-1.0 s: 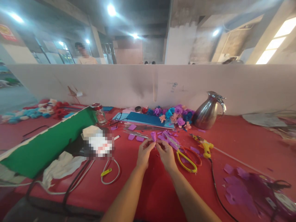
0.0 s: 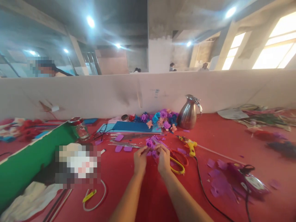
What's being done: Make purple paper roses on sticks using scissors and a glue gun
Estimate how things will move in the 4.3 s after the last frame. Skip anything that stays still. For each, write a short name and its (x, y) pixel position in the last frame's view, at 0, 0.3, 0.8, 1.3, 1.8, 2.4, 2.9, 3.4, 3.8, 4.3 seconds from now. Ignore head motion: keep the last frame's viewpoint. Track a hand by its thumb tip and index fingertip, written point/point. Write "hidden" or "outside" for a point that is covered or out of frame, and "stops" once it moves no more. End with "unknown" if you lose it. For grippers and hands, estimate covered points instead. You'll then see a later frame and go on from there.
purple paper rose on a stick: (150, 144) (147, 147) (145, 141) (144, 141) (135, 141) (133, 138) (138, 140) (145, 143) (152, 144) (151, 144)
left hand: (150, 148)/(151, 147) (148, 150)/(149, 148) (146, 149)/(147, 148) (147, 149)/(147, 148) (140, 148)/(140, 148) (132, 145)/(133, 145) (139, 149)/(139, 148) (143, 150)/(143, 149) (152, 151)/(153, 151) (153, 152)/(154, 151)

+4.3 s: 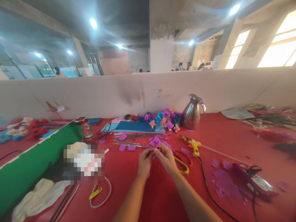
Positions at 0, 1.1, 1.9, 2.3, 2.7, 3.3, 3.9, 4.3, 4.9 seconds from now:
purple paper rose on a stick: (155, 143) (153, 144) (150, 143) (152, 143) (151, 142) (152, 143) (151, 144) (149, 145) (152, 145)
left hand: (157, 151)/(157, 151) (153, 154)/(153, 151) (150, 151)/(150, 149) (152, 151)/(152, 150) (151, 150)/(151, 149) (151, 150)/(151, 147) (152, 151)/(153, 150) (150, 150)/(151, 146) (151, 149)/(152, 147)

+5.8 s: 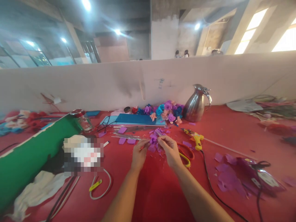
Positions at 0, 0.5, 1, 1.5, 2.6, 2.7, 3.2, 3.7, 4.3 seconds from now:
purple paper rose on a stick: (154, 140) (155, 141) (155, 141) (156, 143) (157, 145) (156, 144) (154, 144) stops
right hand: (159, 139)/(158, 142) (159, 139)/(159, 142) (159, 140)/(156, 139) (160, 140)/(158, 143) (159, 140)/(158, 144) (159, 140)/(158, 144) (157, 139)/(157, 142) (157, 142)/(156, 140) (156, 142)/(156, 135)

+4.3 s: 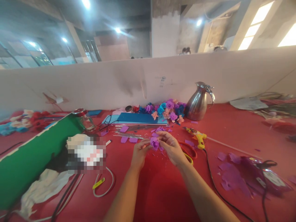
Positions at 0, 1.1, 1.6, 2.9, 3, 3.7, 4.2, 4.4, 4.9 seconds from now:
left hand: (154, 145)/(154, 142) (156, 148)/(156, 146) (156, 147)/(156, 147) (149, 141)/(149, 140) (149, 141)/(149, 140) (149, 141)/(150, 139) (151, 143)/(152, 140) stops
right hand: (159, 141)/(158, 134) (158, 142)/(158, 134) (157, 142)/(157, 134) (155, 141)/(156, 142) stops

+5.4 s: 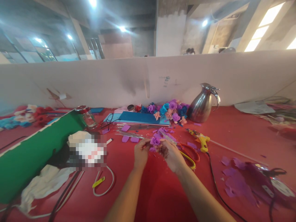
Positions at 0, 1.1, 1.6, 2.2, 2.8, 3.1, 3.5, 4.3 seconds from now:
left hand: (153, 145)/(154, 142) (152, 144)/(152, 142) (151, 145)/(153, 142) (156, 144)/(155, 150) (153, 142)/(155, 143) stops
right hand: (160, 141)/(160, 143) (156, 146)/(157, 148) (153, 148)/(155, 151) (154, 146)/(154, 152) (158, 144)/(156, 150) (161, 142)/(159, 138) (163, 140)/(160, 138) (163, 141)/(160, 141)

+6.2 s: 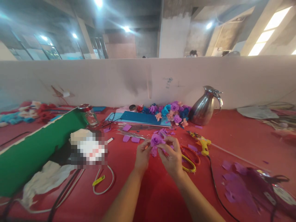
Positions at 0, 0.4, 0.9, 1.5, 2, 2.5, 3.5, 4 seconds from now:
right hand: (161, 147)/(157, 147) (162, 144)/(162, 143) (161, 142)/(161, 145) (161, 142)/(160, 142) (162, 140)/(161, 145) (159, 145)/(160, 147) (160, 143)/(161, 146) (161, 144)/(162, 147)

